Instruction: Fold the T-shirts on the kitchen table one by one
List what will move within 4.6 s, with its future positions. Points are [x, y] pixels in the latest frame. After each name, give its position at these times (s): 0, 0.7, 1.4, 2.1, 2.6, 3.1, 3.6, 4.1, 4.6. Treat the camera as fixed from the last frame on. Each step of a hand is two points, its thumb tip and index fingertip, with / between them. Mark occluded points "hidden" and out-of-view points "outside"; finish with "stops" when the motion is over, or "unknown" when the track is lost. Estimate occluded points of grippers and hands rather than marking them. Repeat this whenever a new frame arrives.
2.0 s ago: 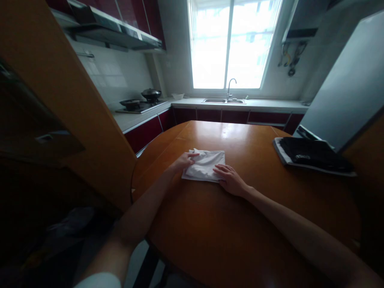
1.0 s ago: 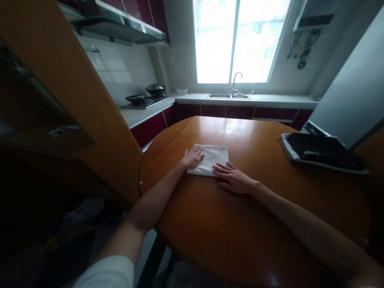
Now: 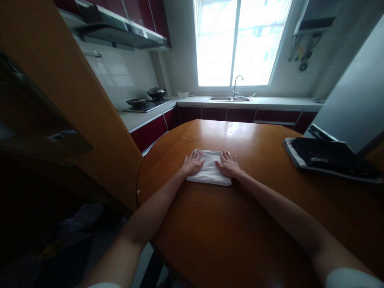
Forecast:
white T-shirt: [209, 168] [211, 167] [217, 164] [316, 142] [338, 144] [325, 149] [333, 150] stops
left hand: [204, 160]/[203, 153] [200, 156]/[196, 152] [210, 147]/[203, 135] [285, 129]/[280, 120] [318, 125]/[312, 123] [292, 133]/[285, 131] [250, 146]/[251, 143] [230, 165]/[229, 155] [231, 166]/[232, 157]
right hand: [215, 162]/[220, 154] [230, 159]/[228, 161] [229, 153]/[227, 153] [339, 134]/[334, 132] [355, 123]/[358, 128] [338, 137]/[341, 134] [280, 138]/[275, 139] [234, 163]/[233, 157] [231, 165]/[231, 157]

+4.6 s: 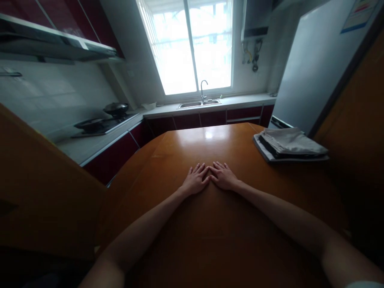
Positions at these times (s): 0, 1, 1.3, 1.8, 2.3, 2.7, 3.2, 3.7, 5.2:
white T-shirt: [291, 142] [291, 142] [297, 139] [263, 141] [200, 178] [203, 183] [203, 184] [208, 190] [203, 191]
left hand: [211, 177]/[210, 167] [209, 175]/[209, 165] [209, 174]/[209, 165] [195, 161]/[196, 157] [191, 165]/[190, 164] [195, 169]/[196, 167] [197, 168]/[200, 167] [202, 166]/[204, 169] [196, 165]/[200, 164]
right hand: [210, 176]/[209, 167] [233, 150]/[231, 146] [273, 134]/[277, 134] [233, 141]/[232, 144] [225, 159]/[221, 158] [223, 160]/[225, 164] [221, 165]/[220, 165] [218, 164]/[219, 166] [220, 168]/[218, 167]

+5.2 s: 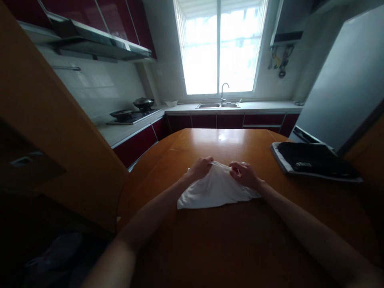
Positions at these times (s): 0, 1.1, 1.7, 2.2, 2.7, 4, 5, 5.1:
white T-shirt: [215, 188] [194, 177] [180, 117] [186, 150] [175, 155] stops
black printed T-shirt: [314, 158] [314, 158] [314, 158] [314, 158] [314, 153] [238, 205] [239, 216] [232, 198]
left hand: [210, 163]/[213, 163] [183, 102]/[185, 107] [156, 102]/[158, 105] [180, 161]/[180, 158] [175, 160]/[172, 157] [215, 177]/[220, 172] [221, 181]/[218, 183] [211, 168]/[208, 168]
right hand: [233, 170]/[231, 168] [244, 159]/[241, 160] [243, 162]/[240, 161] [243, 164]/[239, 162] [296, 158]/[300, 156] [239, 187]/[234, 189] [237, 185]/[237, 188] [246, 175]/[248, 178]

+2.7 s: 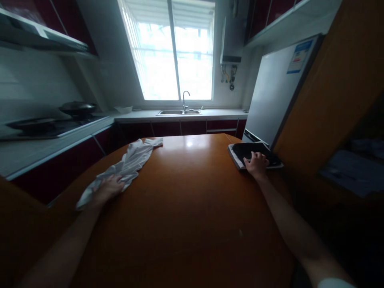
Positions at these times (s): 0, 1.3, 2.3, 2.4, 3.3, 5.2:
black printed T-shirt: [255, 152] [199, 214] [202, 226] [194, 210] [185, 180] [128, 142]
left hand: [128, 180]/[125, 177] [177, 190]/[182, 183] [183, 193]/[180, 196] [171, 181]/[168, 182] [162, 195]/[164, 188] [113, 118]/[107, 121]
right hand: [246, 158]/[248, 155] [202, 195]/[197, 198] [200, 194]/[200, 196] [207, 181]/[209, 184] [195, 195]/[189, 190] [225, 168]/[225, 167]

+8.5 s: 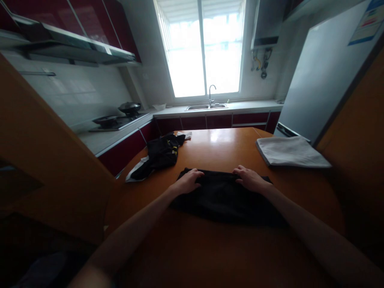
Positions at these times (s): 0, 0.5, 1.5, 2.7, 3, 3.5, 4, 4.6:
plain black T-shirt: [221, 197] [226, 199] [162, 150] [168, 146] stops
white T-shirt: [292, 152] [292, 152] [292, 152] [292, 148] [265, 164] [247, 184] [248, 184] [237, 174]
left hand: [199, 186]/[204, 177] [217, 192]/[217, 189] [154, 169]/[151, 165] [183, 160]/[185, 156] [187, 163]/[190, 159] [190, 167]/[194, 165] [207, 170]/[210, 163] [212, 155]/[217, 157]
right hand: [237, 181]/[234, 177] [226, 181]/[224, 180] [246, 162]/[244, 160] [277, 153]/[275, 155] [242, 169]/[242, 174] [253, 163]/[253, 158] [247, 164]/[247, 165] [238, 189]/[238, 185]

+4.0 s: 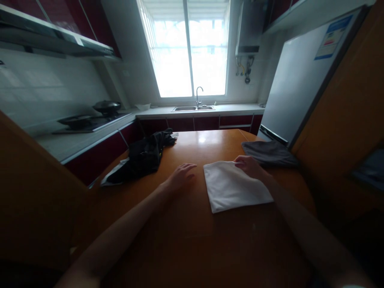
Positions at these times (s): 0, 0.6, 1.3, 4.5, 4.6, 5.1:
white T-shirt: [235, 186] [224, 176] [211, 192] hidden [134, 157] [134, 157]
left hand: [195, 174]/[198, 166] [199, 158]/[204, 160] [200, 175]/[198, 182] unknown
right hand: [234, 166]/[234, 166] [225, 192]/[226, 187] [215, 169]/[216, 160] [249, 158]/[248, 157] [248, 158]/[247, 158] [252, 160]/[255, 157]

